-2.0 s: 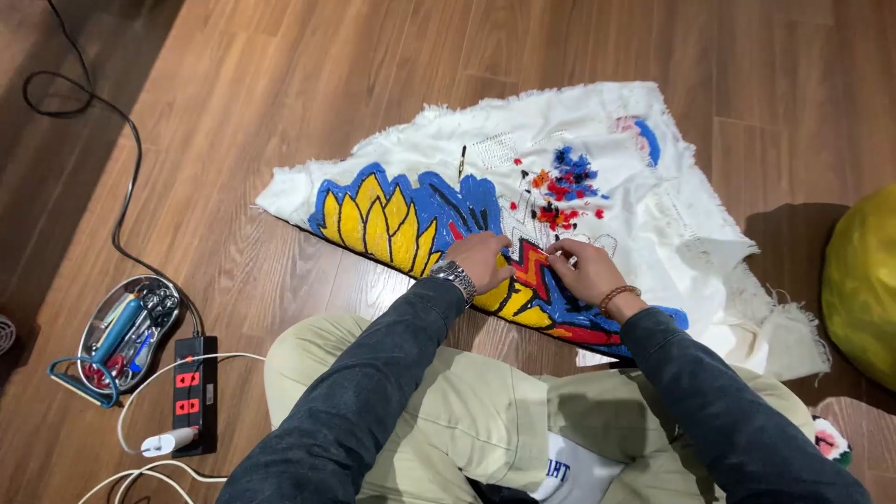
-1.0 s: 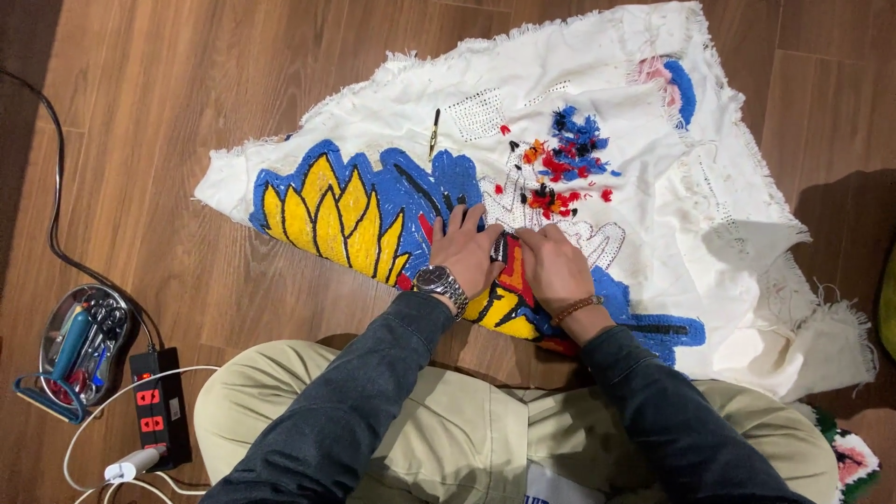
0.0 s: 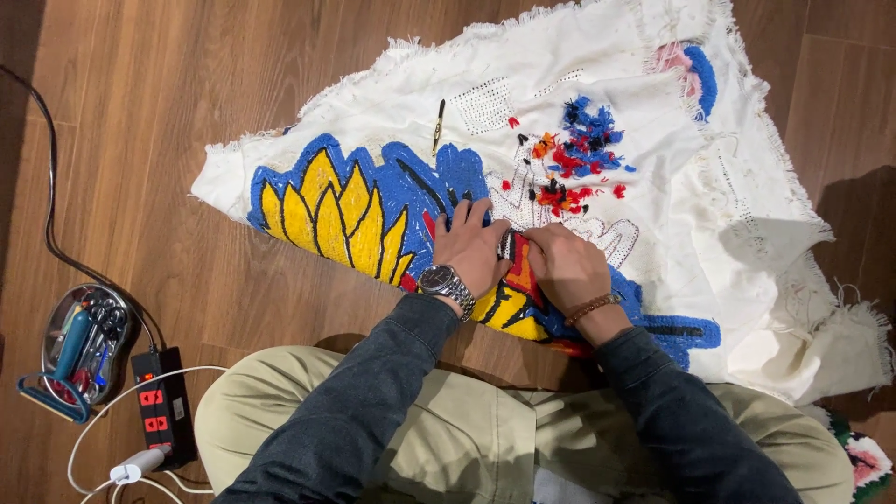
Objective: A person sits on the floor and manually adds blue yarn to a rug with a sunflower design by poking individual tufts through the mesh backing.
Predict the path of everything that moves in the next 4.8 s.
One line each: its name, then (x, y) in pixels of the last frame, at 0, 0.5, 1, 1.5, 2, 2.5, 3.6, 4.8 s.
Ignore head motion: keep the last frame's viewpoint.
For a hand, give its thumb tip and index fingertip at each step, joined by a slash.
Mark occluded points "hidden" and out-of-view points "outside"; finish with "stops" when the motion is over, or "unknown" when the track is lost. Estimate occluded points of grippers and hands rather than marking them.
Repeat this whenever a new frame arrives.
left hand: (505, 262)/(505, 226) (505, 263)/(505, 226) (508, 262)/(506, 226) (509, 247)/(509, 231) (512, 246)/(510, 229) (510, 245)/(508, 234) (511, 244)/(508, 229) (523, 218)/(518, 225)
right hand: (536, 243)/(523, 236) (534, 246)/(524, 241) (546, 230)/(545, 229) (530, 240)/(530, 249) (534, 243)/(539, 260) (534, 239)/(530, 245) (531, 238)/(528, 244) (549, 242)/(546, 243)

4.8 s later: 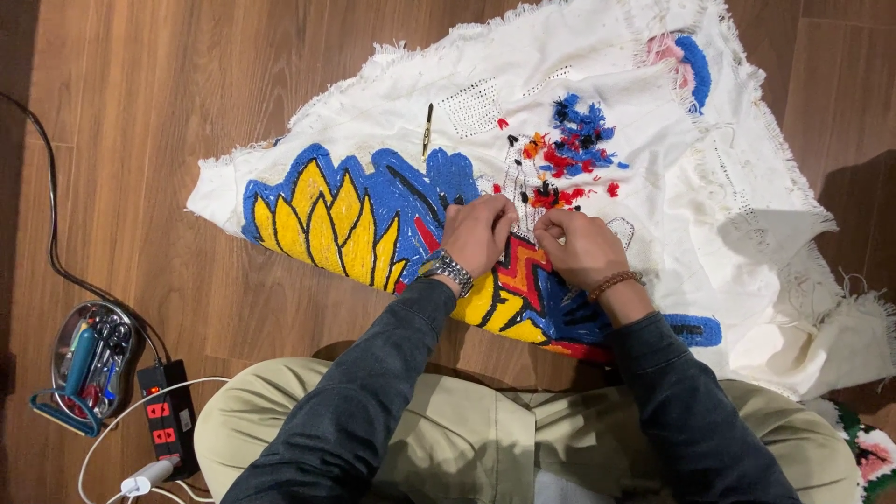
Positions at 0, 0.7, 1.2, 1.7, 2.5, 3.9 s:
left hand: (515, 215)/(511, 222) (510, 227)/(507, 232) (500, 202)/(508, 197) (497, 232)/(507, 222) (496, 232)/(507, 222) (507, 226)/(501, 229)
right hand: (542, 238)/(540, 240) (536, 241)/(536, 246) (528, 239)/(527, 245) (522, 236)/(520, 245) (521, 236)/(522, 242) (528, 239)/(529, 245)

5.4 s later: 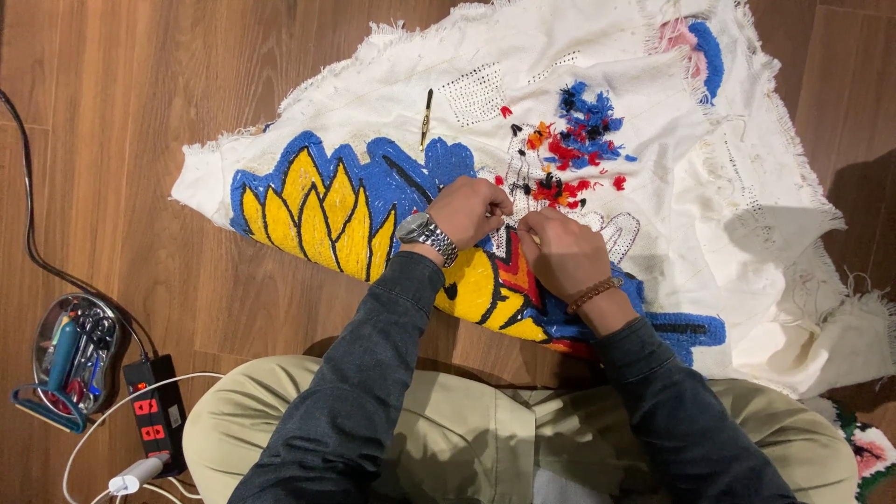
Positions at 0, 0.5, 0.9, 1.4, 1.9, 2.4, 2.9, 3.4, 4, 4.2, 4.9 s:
thin wooden-handled needle tool: (547, 239) (547, 238) (549, 239) (550, 239) (556, 241) (554, 236) (564, 225) stops
left hand: (497, 221)/(505, 216) (496, 225)/(504, 218) (496, 226)/(504, 220) (496, 227)/(505, 219) (494, 228)/(504, 221) (494, 228)/(504, 221) (500, 228)/(503, 228) (508, 206)/(501, 213) (510, 221)/(506, 228) (508, 209)/(504, 217) (508, 200)/(503, 208)
right hand: (524, 233)/(526, 235) (524, 231)/(523, 234) (525, 232)/(527, 235) (524, 234)/(526, 236) (522, 234)/(524, 236) (523, 232)/(522, 232) (539, 218)/(539, 216) stops

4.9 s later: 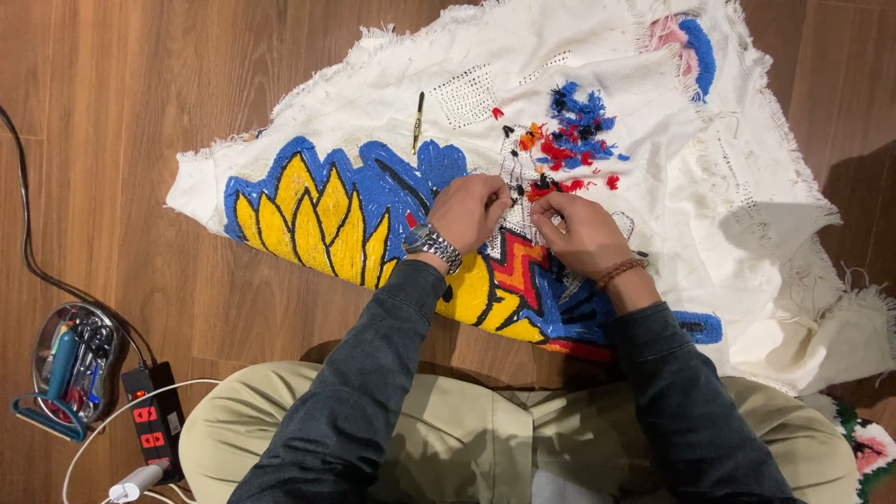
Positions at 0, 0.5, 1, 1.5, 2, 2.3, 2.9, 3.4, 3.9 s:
black yarn tuft: hidden hidden hidden (506, 200) (513, 201) (507, 206) (504, 204) (513, 183) (515, 184)
left hand: (505, 200)/(500, 208) (499, 227)/(502, 229) (500, 209)/(498, 214) (500, 221)/(496, 227) (506, 191)/(505, 196) (493, 226)/(494, 228) (494, 215)/(493, 206) (501, 189)/(506, 189) (505, 211)/(499, 212)
right hand: (539, 221)/(538, 218) (538, 221)/(536, 218) (537, 221)/(536, 220) (536, 221)/(535, 218) (537, 222)/(536, 220) (536, 222)/(535, 219) (535, 221)/(533, 218) (537, 219)/(534, 216) (533, 237)/(532, 235)

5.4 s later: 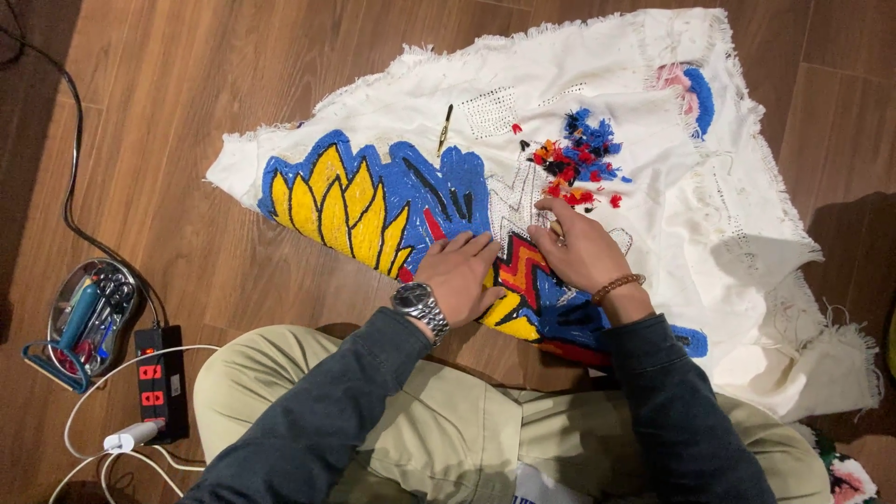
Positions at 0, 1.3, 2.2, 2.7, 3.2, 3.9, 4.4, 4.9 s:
thin wooden-handled needle tool: (559, 231) (552, 251) (556, 247) (567, 249) (571, 252) (557, 247) (572, 249) (568, 250)
black yarn tuft: hidden hidden hidden hidden hidden (515, 236) (510, 215) (505, 191)
left hand: (499, 291)/(497, 243) (507, 285)/(497, 232) (505, 285)/(496, 231) (506, 286)/(497, 232) (505, 283)/(497, 232) (510, 236)/(513, 236) (505, 223)/(514, 188) (502, 246)/(506, 221)
right hand: (535, 232)/(538, 207) (525, 239)/(520, 236) (526, 234)/(524, 233) (527, 236)/(527, 244) (529, 238)/(531, 240) (532, 241)/(534, 240) (528, 243)/(528, 247) (522, 236)/(526, 239)

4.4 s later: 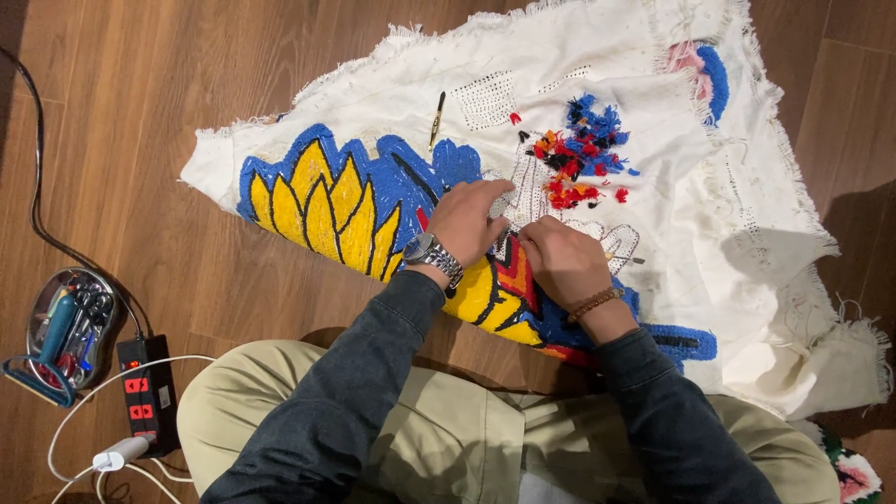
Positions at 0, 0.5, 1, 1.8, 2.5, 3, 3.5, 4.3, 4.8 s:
black yarn tuft: (506, 210) (501, 186) stops
black yarn tuft: hidden hidden hidden hidden (512, 232) (504, 209) (522, 204) stops
left hand: (501, 219)/(510, 183) (498, 242)/(502, 216) (497, 245)/(501, 219) (511, 258)/(509, 221) (506, 237)/(508, 233) (499, 203)/(498, 209) (503, 252)/(505, 227) stops

